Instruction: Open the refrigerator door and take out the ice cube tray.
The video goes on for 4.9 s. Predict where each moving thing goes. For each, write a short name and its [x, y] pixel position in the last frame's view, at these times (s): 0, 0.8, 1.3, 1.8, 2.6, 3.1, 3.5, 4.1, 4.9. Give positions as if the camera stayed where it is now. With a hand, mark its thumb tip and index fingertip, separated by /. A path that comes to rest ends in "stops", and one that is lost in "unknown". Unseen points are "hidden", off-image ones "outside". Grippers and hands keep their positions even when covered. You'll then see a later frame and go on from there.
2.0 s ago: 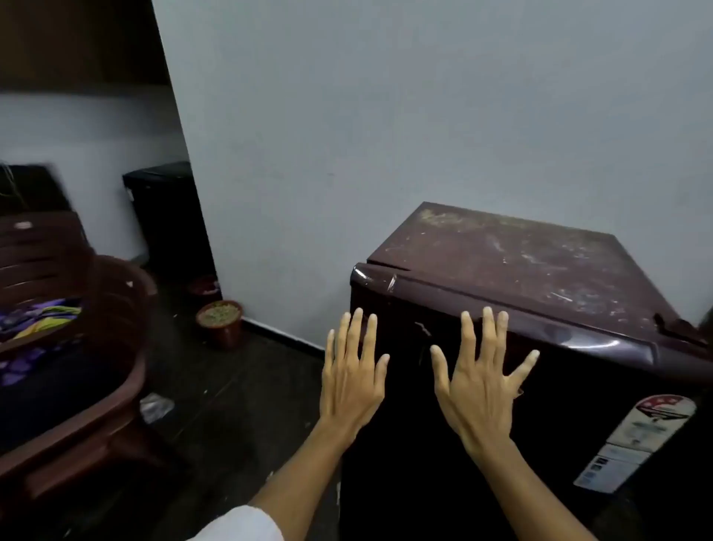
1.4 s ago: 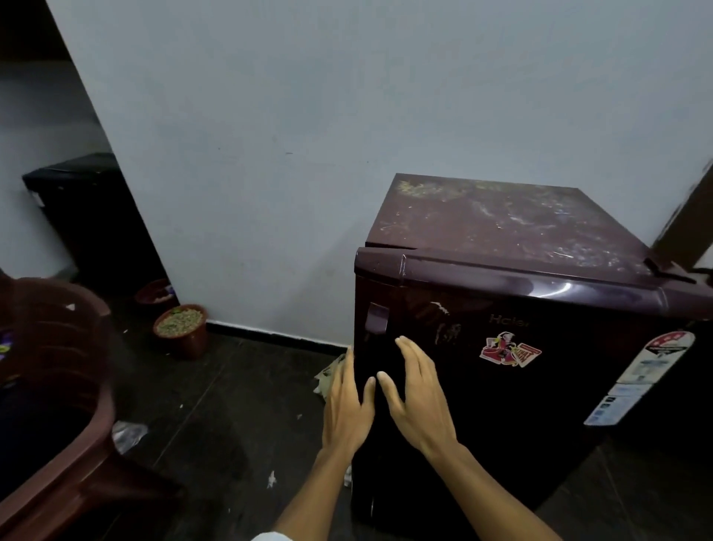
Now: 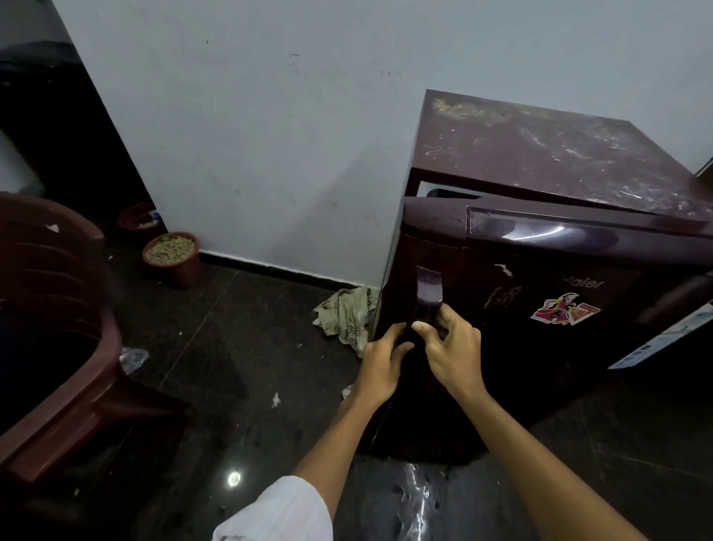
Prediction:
maroon refrigerator door: [524, 335] [527, 367] [525, 391] [535, 417] [619, 454] [626, 441] [616, 425] [685, 443] [685, 443]
left hand: [408, 341]/[412, 324] [473, 481]/[468, 450] outside outside outside outside outside outside [515, 375]/[494, 333]
right hand: [417, 320]/[416, 310] [503, 478]/[500, 471] outside outside outside outside outside outside [546, 415]/[583, 375]

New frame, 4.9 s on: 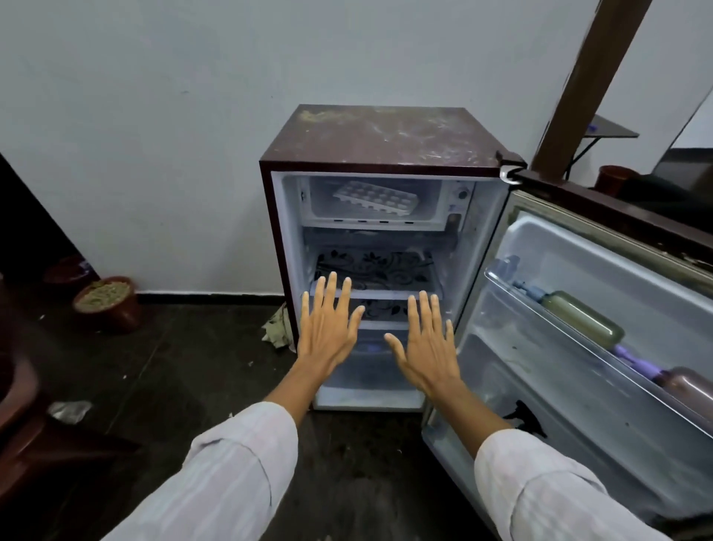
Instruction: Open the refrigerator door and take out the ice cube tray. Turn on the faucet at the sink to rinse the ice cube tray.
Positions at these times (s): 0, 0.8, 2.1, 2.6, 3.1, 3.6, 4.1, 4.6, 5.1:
white ice cube tray: [375, 197] [375, 197] [378, 200] [374, 207] [376, 237] [389, 281] [424, 353] [505, 540] outside
left hand: [359, 306]/[344, 279] [346, 238]/[340, 219] [347, 195]/[344, 203] [342, 205]/[335, 199] [336, 227]/[336, 227] [351, 253]/[356, 255] [399, 305]/[406, 303] [496, 442]/[500, 446] outside
right hand: [388, 333]/[415, 297] [364, 245]/[391, 223] [403, 210]/[402, 209] [409, 222]/[409, 216] [411, 265]/[428, 247] [420, 325]/[433, 302] [463, 417]/[474, 414] outside unknown

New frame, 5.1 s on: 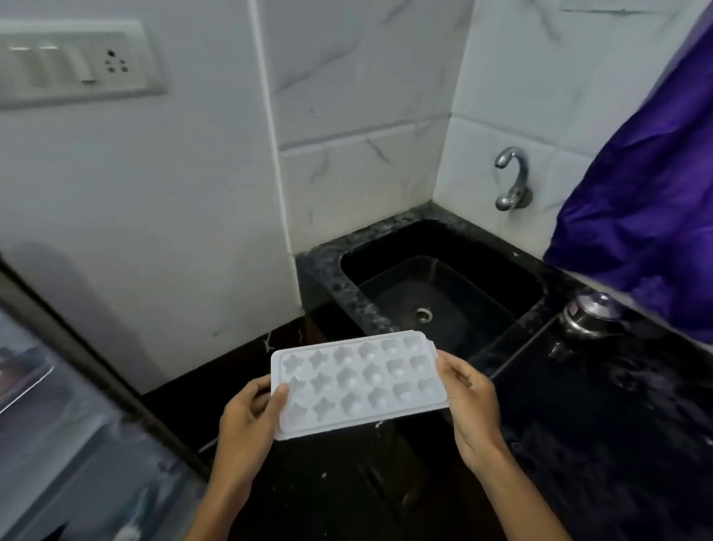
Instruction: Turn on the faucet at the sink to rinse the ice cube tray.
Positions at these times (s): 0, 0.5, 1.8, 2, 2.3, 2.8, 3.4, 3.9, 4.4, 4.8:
white ice cube tray: [359, 384] [403, 279] [448, 213] [453, 215] [452, 213] [447, 212] [447, 210] [445, 206] stops
chrome faucet knob: [505, 202] [505, 202] [501, 204] [501, 203] [499, 198] [499, 197] [496, 192] [488, 170] stops
left hand: [285, 386]/[289, 378] [351, 268]/[357, 269] [408, 198]/[415, 198] [413, 198]/[418, 201] [412, 196]/[418, 199] [408, 195]/[412, 199] [409, 194]/[414, 196] [409, 193]/[415, 193] [409, 188]/[415, 187] [410, 184]/[414, 184]
right hand: [436, 359]/[431, 352] [469, 271]/[462, 270] [499, 195]/[503, 206] [500, 195]/[505, 204] [501, 197]/[503, 200] [501, 193]/[505, 201] [500, 194]/[502, 198] [485, 206]/[482, 203] stops

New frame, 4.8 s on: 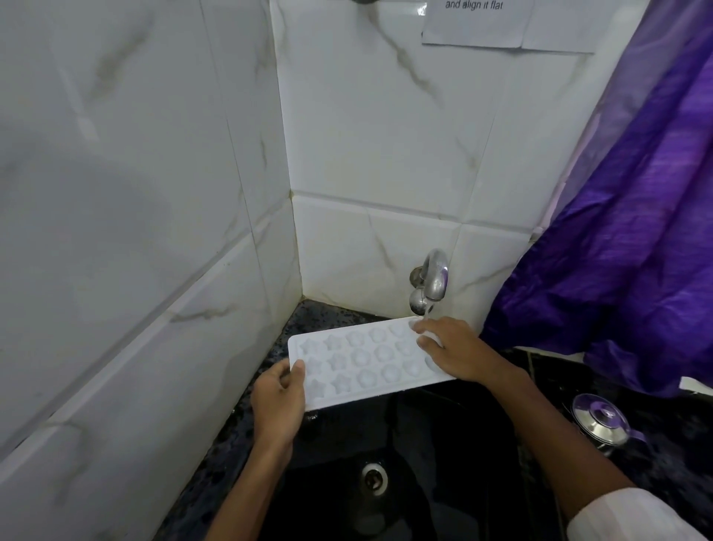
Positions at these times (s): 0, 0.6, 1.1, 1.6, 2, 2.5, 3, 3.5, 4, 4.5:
white ice cube tray: [372, 363] [367, 345] [367, 351] [359, 347] [362, 350] [361, 352] [364, 363] [373, 388] [377, 375] [383, 396]
left hand: [300, 358]/[310, 359] [298, 344]/[310, 346] [298, 348]/[308, 346] [289, 349]/[299, 350] [294, 349]/[306, 353] [293, 353]/[306, 358] [296, 361]/[307, 365] [306, 381]/[312, 381] [310, 390]/[310, 392] [328, 384]/[332, 372]
right hand: [420, 337]/[411, 325] [437, 329]/[426, 326] [434, 334]/[420, 328] [432, 334]/[424, 326] [436, 347]/[432, 336] [433, 345]/[428, 350] [451, 356]/[435, 356] [442, 372]/[437, 363] [452, 381]/[454, 379] [455, 398]/[450, 389]

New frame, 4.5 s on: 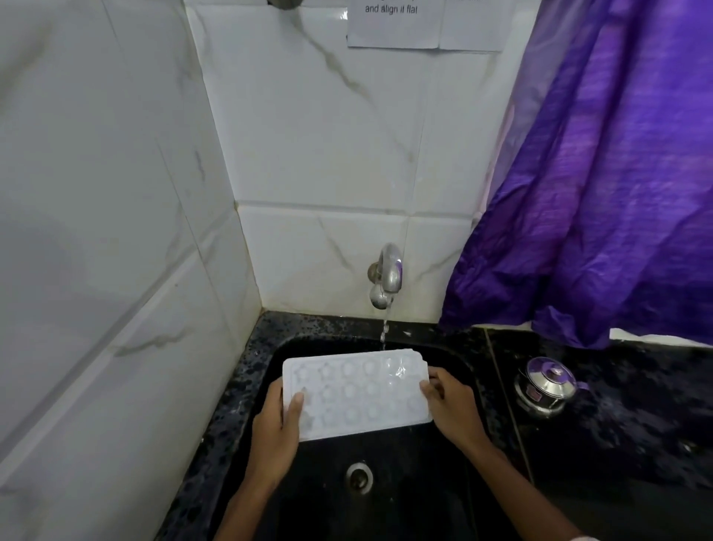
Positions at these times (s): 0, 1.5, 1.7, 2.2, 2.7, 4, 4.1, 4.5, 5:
white ice cube tray: [356, 394] [344, 365] [345, 356] [347, 356] [348, 354] [344, 348] [344, 349] [346, 360] [356, 384]
left hand: [300, 392]/[303, 380] [286, 366]/[298, 364] [288, 361]/[301, 358] [291, 359]/[304, 356] [291, 359]/[303, 355] [284, 355]/[297, 350] [283, 356]/[296, 351] [282, 367]/[295, 360] [294, 385]/[305, 378]
right hand: [425, 383]/[419, 376] [389, 341]/[382, 331] [388, 339]/[380, 339] [386, 343]/[385, 325] [391, 338]/[379, 337] [388, 347]/[380, 349] [388, 346]/[384, 354] [402, 345]/[401, 337] [419, 369]/[415, 356]

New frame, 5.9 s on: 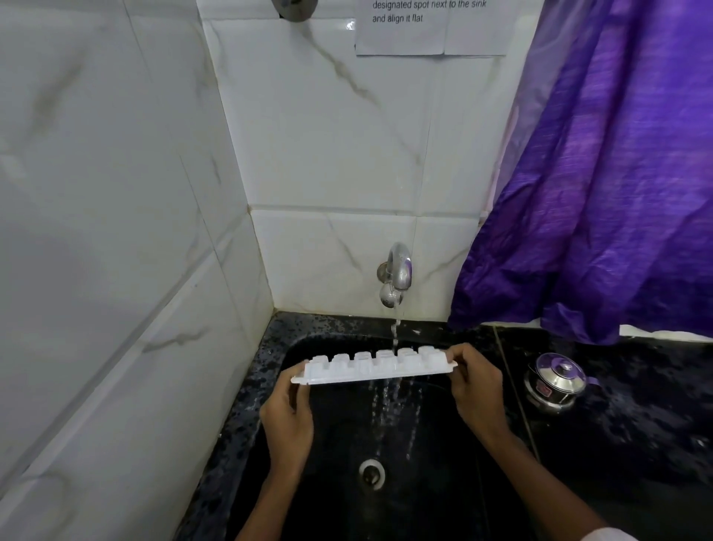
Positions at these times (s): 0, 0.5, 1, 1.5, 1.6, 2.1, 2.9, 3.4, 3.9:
white ice cube tray: [373, 366] [377, 401] [388, 418] [367, 397] [361, 395] [353, 383] [350, 367] stops
left hand: [305, 381]/[311, 363] [319, 376]/[322, 368] [349, 383]/[336, 356] [311, 418]/[302, 402] [301, 409]/[298, 394] [290, 388]/[293, 376] [287, 376]/[293, 365] stops
right hand: [449, 366]/[445, 366] [427, 439]/[434, 416] [410, 388]/[405, 382] [402, 379]/[402, 372] [412, 372]/[431, 360] [409, 349]/[394, 337] [406, 333]/[397, 331] [405, 334]/[390, 337] [403, 337]/[391, 338]

